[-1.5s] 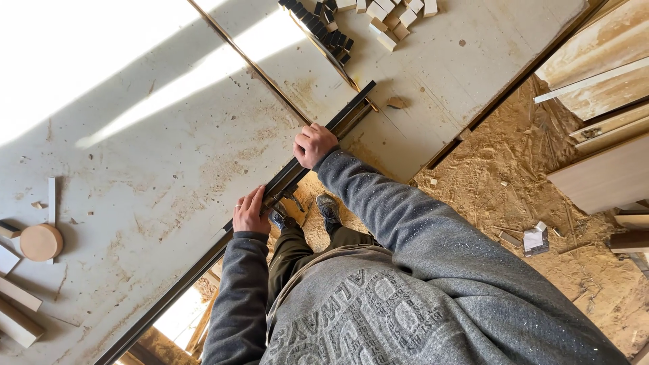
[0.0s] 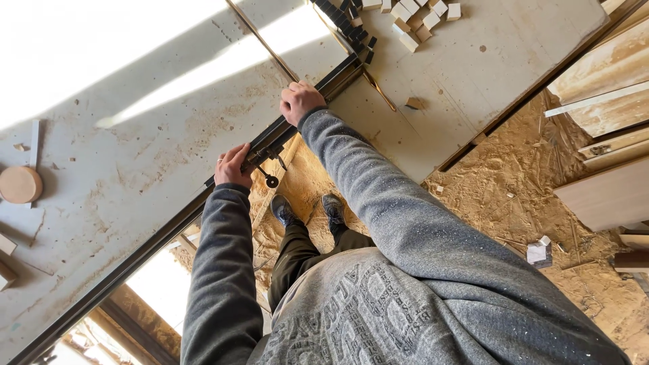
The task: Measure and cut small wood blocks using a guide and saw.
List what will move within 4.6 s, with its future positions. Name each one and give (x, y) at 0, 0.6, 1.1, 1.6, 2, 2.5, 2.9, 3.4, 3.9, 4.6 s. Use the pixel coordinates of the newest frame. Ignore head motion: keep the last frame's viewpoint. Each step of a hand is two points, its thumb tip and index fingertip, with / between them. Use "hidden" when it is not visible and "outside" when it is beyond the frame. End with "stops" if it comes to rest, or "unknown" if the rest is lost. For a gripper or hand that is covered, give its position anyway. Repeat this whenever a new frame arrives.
long wood strip with black edge: (281, 120) (293, 152) (299, 151) (302, 148) (300, 143) (297, 128) (294, 130) (295, 148) (298, 147) (302, 143)
sliding saw table with guide fence: (160, 111) (175, 146) (178, 149) (176, 148) (174, 145) (169, 128) (170, 128) (175, 145) stops
left hand: (252, 167)/(249, 145) (263, 198)/(255, 177) (264, 202)/(262, 177) (262, 203)/(265, 177) (260, 198)/(263, 174) (258, 182)/(258, 158) (259, 179)/(259, 157) (264, 193)/(259, 174) (257, 197)/(261, 174) (264, 197)/(264, 173)
right hand: (285, 98)/(289, 102) (298, 132)/(303, 136) (298, 136)/(304, 139) (298, 136)/(303, 139) (294, 131)/(300, 135) (290, 115)/(295, 118) (291, 112)/(295, 115) (295, 130)/(301, 134) stops

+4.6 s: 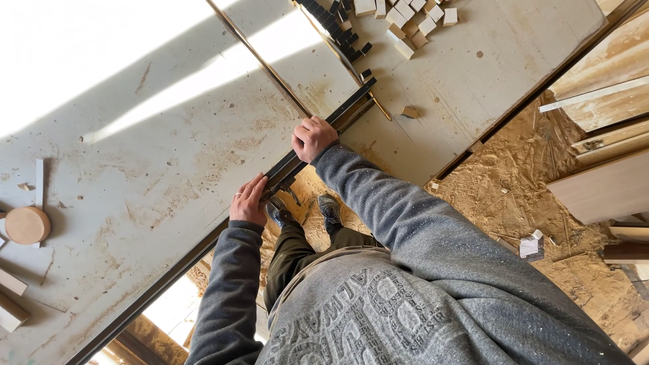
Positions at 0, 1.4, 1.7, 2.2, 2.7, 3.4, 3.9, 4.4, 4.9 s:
long wood strip with black edge: (303, 144) (301, 153) (304, 158) (307, 159) (313, 155) (314, 152) (315, 149) (315, 150) (307, 152)
sliding saw table with guide fence: (170, 150) (173, 156) (178, 160) (180, 158) (181, 160) (181, 162) (182, 163) (182, 164) (179, 160)
left hand: (265, 201)/(265, 176) (268, 200)/(267, 180) (267, 208)/(265, 185) (266, 211)/(269, 189) (267, 213)/(273, 187) (272, 211)/(273, 187) (273, 209)/(273, 186) stops
right hand: (295, 133)/(301, 137) (297, 134)/(302, 137) (300, 142)/(306, 145) (301, 145)/(307, 149) (302, 145)/(308, 149) (301, 144)/(306, 148) (301, 144)/(305, 146) (302, 142)/(306, 144) (297, 139)/(302, 140)

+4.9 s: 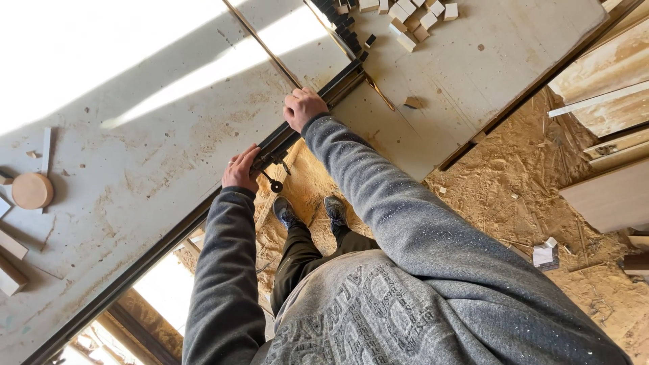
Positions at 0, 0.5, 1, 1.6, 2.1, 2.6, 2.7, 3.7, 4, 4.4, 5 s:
long wood strip with black edge: (296, 119) (295, 127) (302, 124) (303, 121) (305, 118) (305, 114) (304, 113) (300, 133) (303, 134) (309, 130) (313, 127)
sliding saw table with guide fence: (168, 117) (167, 123) (168, 124) (170, 125) (171, 124) (170, 118) (169, 118) (172, 131) (173, 134) stops
left hand: (259, 172)/(258, 148) (253, 182)/(258, 156) (258, 184)/(261, 156) (258, 184)/(263, 155) (259, 182)/(262, 153) (256, 175)/(261, 147) (257, 173)/(260, 147) (261, 184)/(263, 161) (261, 190)/(259, 166) (264, 191)/(265, 165) (266, 193)/(269, 163)
right hand: (286, 105)/(292, 107) (289, 113)/(295, 117) (288, 116)/(294, 119) (289, 116)/(294, 119) (289, 113)/(294, 117) (287, 107)/(292, 110) (286, 108)/(291, 110) (292, 119)/(297, 122) (291, 126)/(297, 127) stops

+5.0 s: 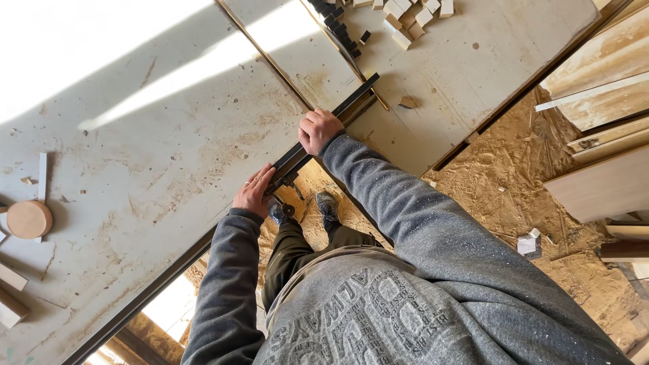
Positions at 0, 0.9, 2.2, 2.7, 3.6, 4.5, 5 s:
long wood strip with black edge: (317, 130) (315, 123) (318, 149) (326, 146) (329, 142) (326, 135) (322, 146)
sliding saw table with guide fence: (174, 143) (174, 136) (183, 155) (191, 157) (187, 158) (184, 148) (185, 160)
left hand: (270, 198)/(273, 168) (264, 191)/(268, 163) (274, 206)/(276, 180) (277, 212)/(284, 182) (304, 190)/(281, 168) (296, 176)/(280, 165) (296, 183)/(280, 171)
right hand: (301, 129)/(307, 130) (299, 121)/(304, 124) (310, 137)/(315, 141) (311, 143)/(319, 145) (308, 141)/(317, 144) (305, 133)/(312, 136) (305, 140)/(311, 141)

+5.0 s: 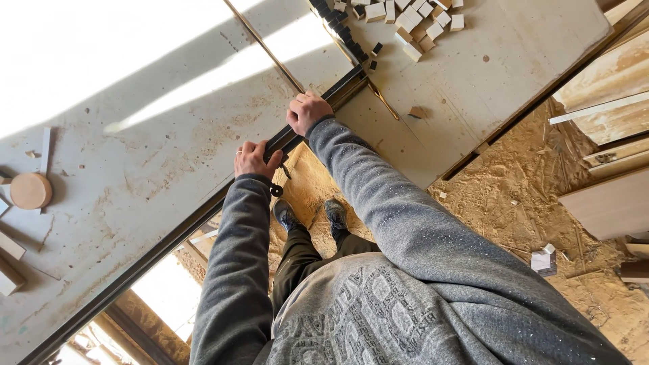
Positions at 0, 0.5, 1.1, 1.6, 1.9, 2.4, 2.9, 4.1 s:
long wood strip with black edge: (306, 118) (320, 135) (329, 130) (330, 128) (331, 124) (329, 124) (325, 134) (330, 143)
sliding saw table with guide fence: (169, 120) (186, 138) (191, 140) (191, 137) (192, 133) (190, 135) (189, 145) (195, 157)
left hand: (279, 154)/(265, 142) (295, 175)/(280, 159) (295, 176)/(286, 157) (297, 171)/(286, 156) (298, 166)/(287, 152) (297, 165)/(286, 152) (297, 173)/(285, 158) (301, 183)/(288, 169)
right hand: (289, 109)/(295, 112) (306, 129)/(312, 133) (308, 134)/(315, 136) (309, 129)/(314, 132) (309, 125)/(316, 129) (306, 124)/(312, 127) (307, 131)/(312, 134) (310, 143)/(315, 146)

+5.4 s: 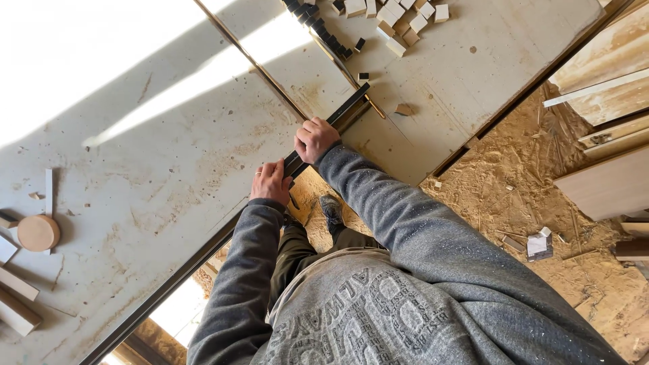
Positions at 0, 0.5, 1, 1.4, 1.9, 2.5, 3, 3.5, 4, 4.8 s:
long wood strip with black edge: (319, 133) (318, 130) (313, 116) (303, 109) (300, 112) (301, 128) (286, 129) (269, 141) (279, 137) (285, 27)
sliding saw table with guide fence: (176, 154) (177, 150) (167, 139) (158, 128) (156, 128) (159, 143) (150, 141) stops
left hand: (289, 180)/(282, 158) (288, 177)/(283, 156) (281, 166)/(275, 144) (274, 154)/(268, 133) (271, 156)/(264, 137) (281, 157)/(274, 150) (263, 155)/(255, 157) (235, 186)/(233, 180) (51, 328)/(43, 297) (121, 326)/(140, 311)
right hand: (297, 135)/(304, 139) (296, 132)/(303, 136) (288, 120)/(295, 123) (282, 108)/(288, 110) (279, 110)/(284, 113) (280, 125)/(287, 126) (275, 138)/(280, 124) (249, 152)/(251, 146) (269, 138)/(271, 135) (272, 28)/(275, 17)

